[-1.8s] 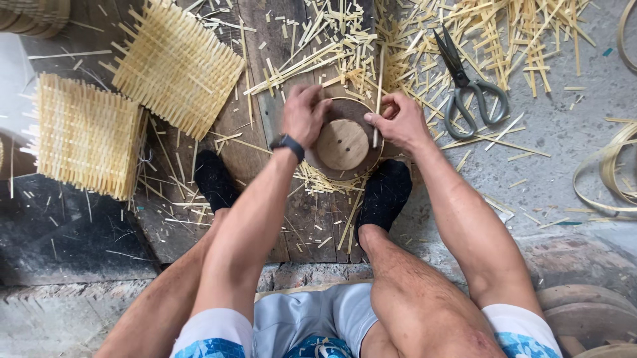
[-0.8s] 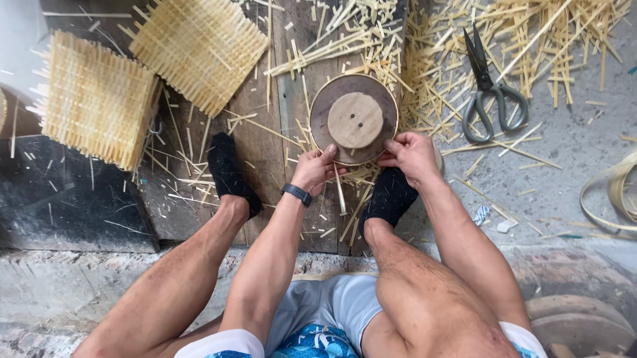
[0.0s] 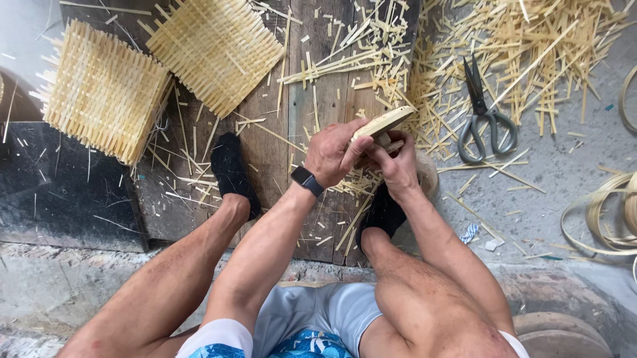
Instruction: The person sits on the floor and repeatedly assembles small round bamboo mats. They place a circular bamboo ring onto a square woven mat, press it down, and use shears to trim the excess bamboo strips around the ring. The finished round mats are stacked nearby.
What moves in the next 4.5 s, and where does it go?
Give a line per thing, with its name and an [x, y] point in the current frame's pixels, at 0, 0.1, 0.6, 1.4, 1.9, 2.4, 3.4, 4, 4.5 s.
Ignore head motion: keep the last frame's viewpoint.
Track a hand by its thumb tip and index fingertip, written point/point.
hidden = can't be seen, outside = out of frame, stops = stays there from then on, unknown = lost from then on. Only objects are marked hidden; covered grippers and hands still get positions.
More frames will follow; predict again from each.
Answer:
round wooden mold: [386, 135] [384, 139] [436, 159] [358, 127] [349, 122] [356, 146] hidden hidden hidden
round woven bamboo mat: [383, 122] [366, 125] [341, 93] hidden hidden hidden hidden hidden hidden
woven bamboo mat: [215, 50] [215, 50] [215, 50] [215, 50] [194, 16] [334, 56] [369, 104] [366, 114] [366, 114]
left hand: [367, 137]/[364, 119] [343, 119]/[347, 111] [298, 89]/[298, 100] [325, 106]/[322, 96] [214, 70]/[212, 70] [307, 128]/[313, 118] [321, 110]/[312, 100] [241, 108]/[231, 101] [240, 115]/[232, 107]
right hand: [372, 147]/[385, 134] [384, 150]/[380, 138] [461, 167]/[440, 148] [399, 137]/[383, 130] [385, 145]/[378, 147] [441, 124]/[419, 121] [407, 118]/[424, 110] outside [621, 146]/outside

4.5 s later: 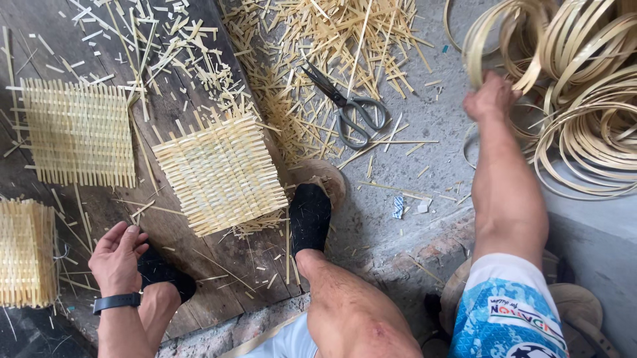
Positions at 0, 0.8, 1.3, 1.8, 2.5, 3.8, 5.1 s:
single bamboo ring: hidden hidden [246, 218] [269, 251] [267, 271] [237, 276] [202, 223]
bunch of bamboo rings: [501, 45] [437, 137] stops
loose bunch of bamboo rings: [527, 42] [476, 31] stops
left hand: [133, 229]/[126, 224] [155, 201]/[146, 191] [185, 205]/[207, 193] [218, 221]/[231, 237] [232, 207]/[247, 233] [149, 251]/[187, 250] [122, 202]/[138, 224]
right hand: [466, 98]/[476, 84] [406, 193]/[408, 190] [313, 224]/[294, 200] [271, 198]/[291, 215] [246, 239]/[228, 221] [189, 246]/[202, 220] [252, 178]/[266, 203]

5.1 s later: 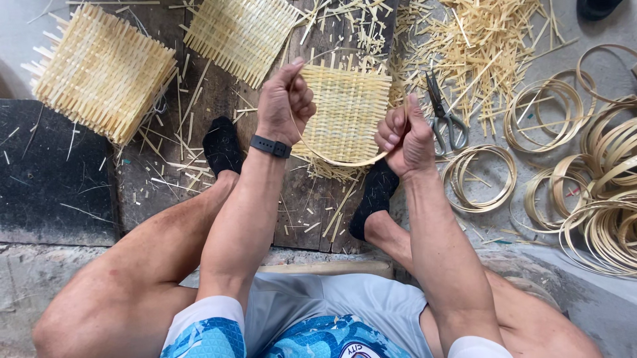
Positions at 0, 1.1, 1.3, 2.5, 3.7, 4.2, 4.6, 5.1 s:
woven bamboo mat: [341, 114] [341, 114] [341, 114] [350, 95] [333, 115] [336, 119] [336, 126] [350, 99]
single bamboo ring: [343, 114] [342, 112] [339, 114] [346, 106] [332, 117] [336, 120] [336, 128] [349, 99]
left hand: [296, 60]/[293, 86] [306, 108]/[300, 104] [304, 112]/[299, 108] [338, 73]/[338, 69] [336, 77]/[328, 83] [323, 82]/[310, 63] [300, 109]/[297, 120] [334, 91]/[327, 68]
right hand: [415, 97]/[404, 125] [377, 112]/[381, 110] [376, 114]/[379, 111] [315, 143]/[316, 105] [359, 72]/[358, 93] [328, 68]/[319, 76] [305, 91]/[320, 93] [484, 111]/[495, 106]

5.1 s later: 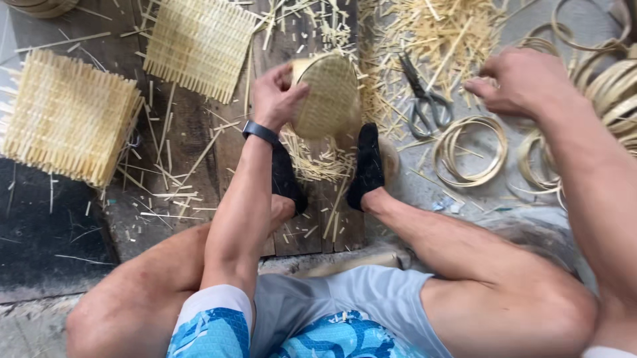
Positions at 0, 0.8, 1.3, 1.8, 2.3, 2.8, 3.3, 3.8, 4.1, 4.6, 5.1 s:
round wooden mold: hidden [332, 123] [345, 116] [337, 121] [333, 121] [333, 122] [338, 125] [341, 130] [334, 125] stops
woven bamboo mat: [325, 96] [333, 125] [345, 116] [337, 121] [334, 121] [334, 123] [338, 126] [341, 130] [334, 125] stops
metal shears: [420, 95] [420, 95] [420, 95] [427, 112] [401, 115] [392, 126] [390, 119] [383, 118] [396, 116] [379, 119] [383, 119]
left hand: [308, 91]/[297, 70] [296, 138]/[298, 130] [333, 130]/[326, 98] [342, 152]/[337, 107] [346, 147]/[331, 106] [349, 145]/[325, 105] [342, 150]/[338, 105] [334, 151]/[349, 111] [349, 148]/[325, 104] [349, 150]/[322, 107] [345, 153]/[328, 105]
right hand: [463, 85]/[477, 77] [320, 149]/[313, 108] [353, 123]/[358, 95] [424, 137]/[435, 128] [377, 127]/[379, 128] [385, 138]/[405, 131] [393, 130]/[409, 125] [389, 129]/[405, 121] [397, 127]/[412, 122] [389, 128]/[401, 122] [396, 125]/[404, 120]

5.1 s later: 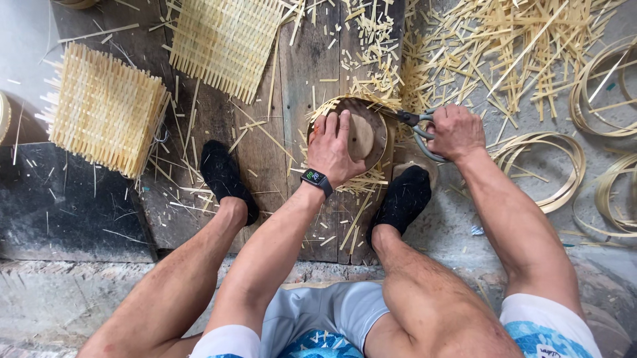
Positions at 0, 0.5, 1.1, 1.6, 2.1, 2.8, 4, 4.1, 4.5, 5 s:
round wooden mold: [349, 135] [345, 136] [350, 136] [348, 137] [348, 140] [351, 143] stops
woven bamboo mat: [349, 135] [345, 136] [350, 136] [348, 137] [348, 140] [351, 143] stops
metal shears: [415, 120] [414, 116] [405, 114] [403, 123] [415, 128] [405, 122] [427, 109] [455, 96] [473, 91] [473, 91]
left hand: [360, 165]/[344, 109] [367, 158]/[328, 112] [365, 167]/[353, 111] [353, 171]/[360, 119] [368, 166]/[348, 116] [365, 170]/[358, 120] [351, 175]/[367, 126] [356, 164]/[361, 117] [360, 109]/[357, 104] [333, 110]/[328, 113]
right hand: [431, 127]/[441, 123] [417, 132]/[439, 121] [410, 128]/[434, 115] [408, 144]/[428, 123] [414, 144]/[435, 134] [425, 127]/[436, 128] [435, 121]/[452, 124] [446, 117]/[469, 112] [389, 141]/[393, 132] [388, 143]/[398, 136]

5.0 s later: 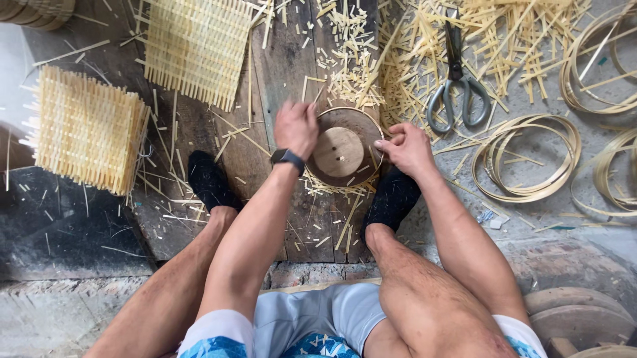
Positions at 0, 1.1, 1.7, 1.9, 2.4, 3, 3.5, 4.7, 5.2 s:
round wooden mold: [342, 147] [339, 133] [359, 144] [359, 149] [411, 166] [348, 129] [323, 130] hidden hidden
woven bamboo mat: [342, 147] [339, 133] [350, 132] [340, 139] [307, 68] hidden hidden hidden hidden
square woven bamboo mat: [197, 50] [197, 50] [197, 50] [197, 50] [197, 50] [197, 50] [179, 44] [322, 122] [325, 118]
left hand: [318, 114]/[313, 117] [325, 166]/[327, 172] [347, 151]/[336, 126] [324, 138]/[328, 122] [276, 98]/[283, 108] [316, 111]/[318, 113] [229, 82]/[201, 72] [287, 130]/[284, 127] [285, 129]/[280, 121]
right hand: [377, 142]/[387, 134] [372, 152]/[374, 153] [341, 164]/[370, 126] [354, 169]/[367, 132] [421, 185]/[424, 142] [383, 145]/[367, 141] [344, 156]/[344, 160] [359, 133]/[372, 126] [361, 129]/[375, 120]

